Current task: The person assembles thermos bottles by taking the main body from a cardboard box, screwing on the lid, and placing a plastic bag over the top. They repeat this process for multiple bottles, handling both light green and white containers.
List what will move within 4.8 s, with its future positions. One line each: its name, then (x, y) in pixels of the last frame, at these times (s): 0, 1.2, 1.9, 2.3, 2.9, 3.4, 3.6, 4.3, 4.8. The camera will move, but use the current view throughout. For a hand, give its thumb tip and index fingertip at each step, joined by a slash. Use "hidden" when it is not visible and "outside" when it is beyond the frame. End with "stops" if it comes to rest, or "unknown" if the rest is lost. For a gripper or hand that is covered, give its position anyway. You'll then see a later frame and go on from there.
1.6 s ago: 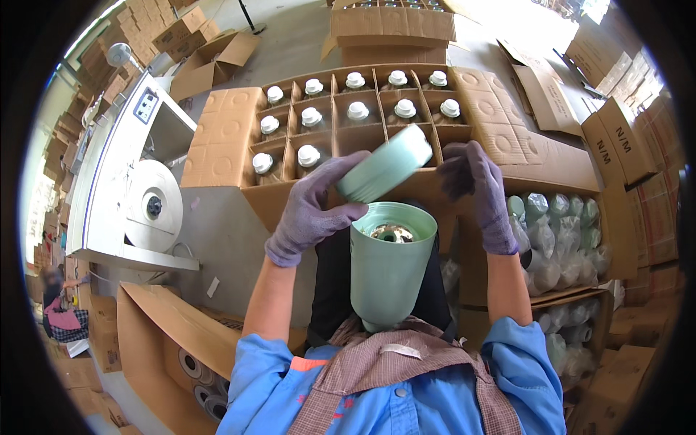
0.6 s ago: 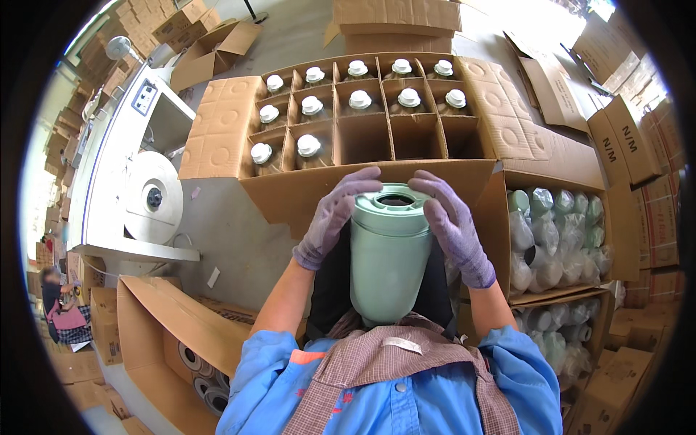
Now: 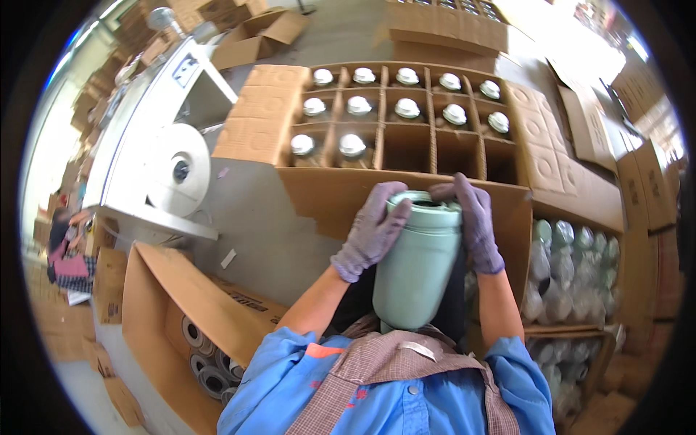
light green thermos body: (416, 272) (419, 275) (417, 275) (423, 275) (419, 276) (429, 271) (422, 270) (418, 292) (426, 328)
light green screw-on base cap: (425, 210) (428, 211) (424, 213) (434, 215) (430, 219) (439, 222) (429, 233) (433, 257) (458, 334)
left hand: (410, 205)/(406, 189) (415, 211)/(411, 194) (402, 191)/(409, 183) (364, 171)/(379, 154) (375, 167)/(379, 155) (405, 198)/(417, 171) (427, 174)/(438, 179) (448, 207)/(468, 228) (428, 276)/(420, 285)
right hand: (460, 176)/(439, 196) (468, 193)/(442, 199) (445, 244)/(436, 217) (508, 238)/(481, 190) (484, 247)/(471, 216) (489, 199)/(466, 187) (415, 341)/(395, 272) (455, 291)/(430, 268) (457, 350)/(463, 332)

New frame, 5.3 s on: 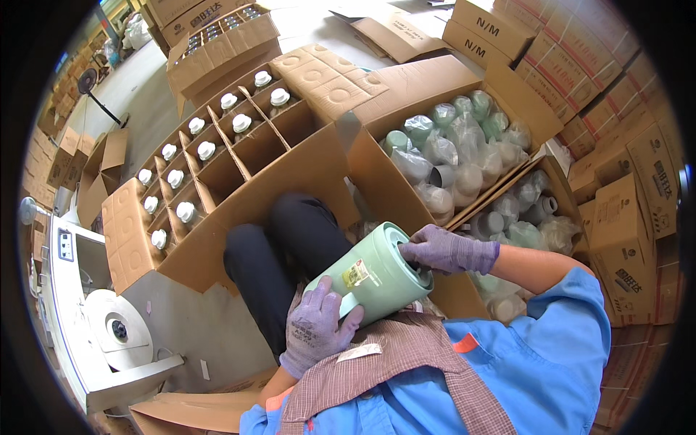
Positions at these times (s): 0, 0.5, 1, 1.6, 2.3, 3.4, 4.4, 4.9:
light green thermos body: (364, 283) (331, 299) (298, 279) (288, 275) (294, 264) stops
light green screw-on base cap: (407, 258) (394, 283) hidden hidden hidden hidden hidden hidden
clear plastic bag: (494, 126) (494, 126) (494, 126) (494, 126) (494, 126) (478, 122) (325, 74) (234, 110)
left hand: (360, 311)/(337, 302) (243, 300)/(240, 298) (223, 201)/(243, 203) (219, 218)/(232, 204) (235, 191)/(250, 191) (243, 190)/(257, 197) (287, 133)/(275, 112) (214, 122)/(231, 131)
right hand: (400, 252)/(415, 265) (392, 275)/(392, 288) (384, 275)/(380, 274) (458, 179)/(456, 180) (502, 131)/(506, 132) (487, 125)/(489, 128) (274, 54)/(245, 64) (269, 157)/(255, 139)

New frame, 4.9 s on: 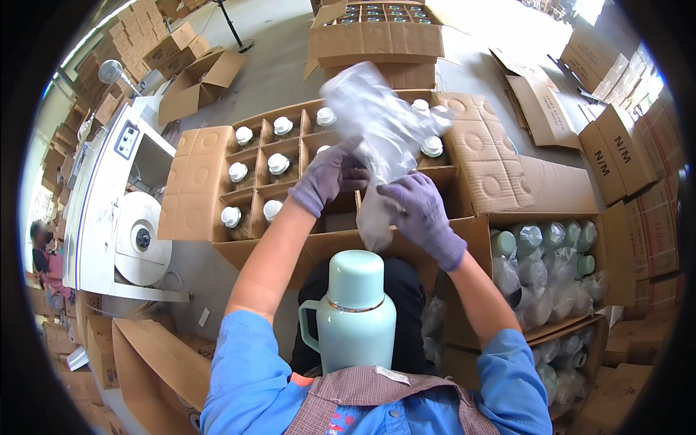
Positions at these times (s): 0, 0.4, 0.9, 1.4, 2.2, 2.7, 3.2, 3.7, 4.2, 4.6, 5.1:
light green thermos body: (357, 326) (357, 326) (357, 326) (357, 326) (361, 336) (425, 356) (560, 391) (564, 382) (550, 369) hidden hidden
clear plastic bag: (377, 136) (363, 200) (358, 258) (348, 296) (344, 323) (426, 347) (558, 388) (565, 380) (551, 368) hidden hidden
white thermos body with handle: (571, 354) (571, 354) (571, 354) (571, 354) (571, 354) (571, 354) (571, 354) (571, 354) (571, 354) (567, 372) (593, 351)
left hand: (350, 139)/(362, 153) (303, 212)/(301, 201) (302, 310)/(305, 300) (295, 340)/(297, 337) (313, 394)/(321, 392) (323, 377)/(336, 374) (465, 348)/(478, 345) (498, 350)/(516, 331) (497, 357)/(513, 338) (499, 360)/(513, 340) (510, 359)/(522, 335)
right hand: (390, 211)/(386, 186) (387, 210)/(383, 211) (400, 313)/(401, 304) (400, 351)/(403, 343) (327, 329)/(320, 320) (420, 329)/(412, 304) (569, 411)/(578, 408) (555, 369)/(554, 368) (559, 361)/(559, 360) (570, 355)/(575, 356) (578, 367)/(580, 364)

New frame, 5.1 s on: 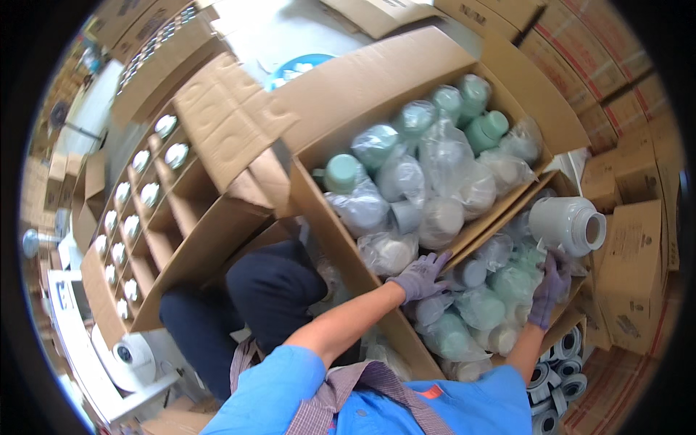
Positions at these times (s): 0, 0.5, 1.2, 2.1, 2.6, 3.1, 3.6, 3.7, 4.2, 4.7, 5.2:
white thermos body with handle: (563, 225) (226, 365) (190, 349) (220, 342) (220, 342) (234, 345) (302, 302) (299, 300) (294, 290) (288, 302) (253, 320)
silver glass liner with white stopper: (129, 311) (129, 311) (129, 311) (112, 305) (99, 344) (153, 363) (238, 353) (232, 341) (227, 332) (218, 340) (196, 340)
left hand: (446, 285)/(447, 249) (141, 355)/(135, 277) (143, 331)/(151, 308) (133, 319)/(153, 300) (126, 319)/(137, 274) (171, 364)/(165, 308) (233, 391)/(191, 353) (221, 386)/(182, 347) (205, 377)/(175, 342) (216, 377)/(181, 342) (250, 386)/(236, 366)
right hand: (551, 255)/(552, 251) (289, 405)/(284, 392) (231, 384)/(226, 386) (126, 282)/(110, 270) (107, 299)/(75, 258) (195, 351)/(178, 301) (350, 308)/(338, 285) (350, 305)/(335, 287) (346, 287)/(339, 261) (314, 264)/(313, 240) (198, 332)/(198, 303)

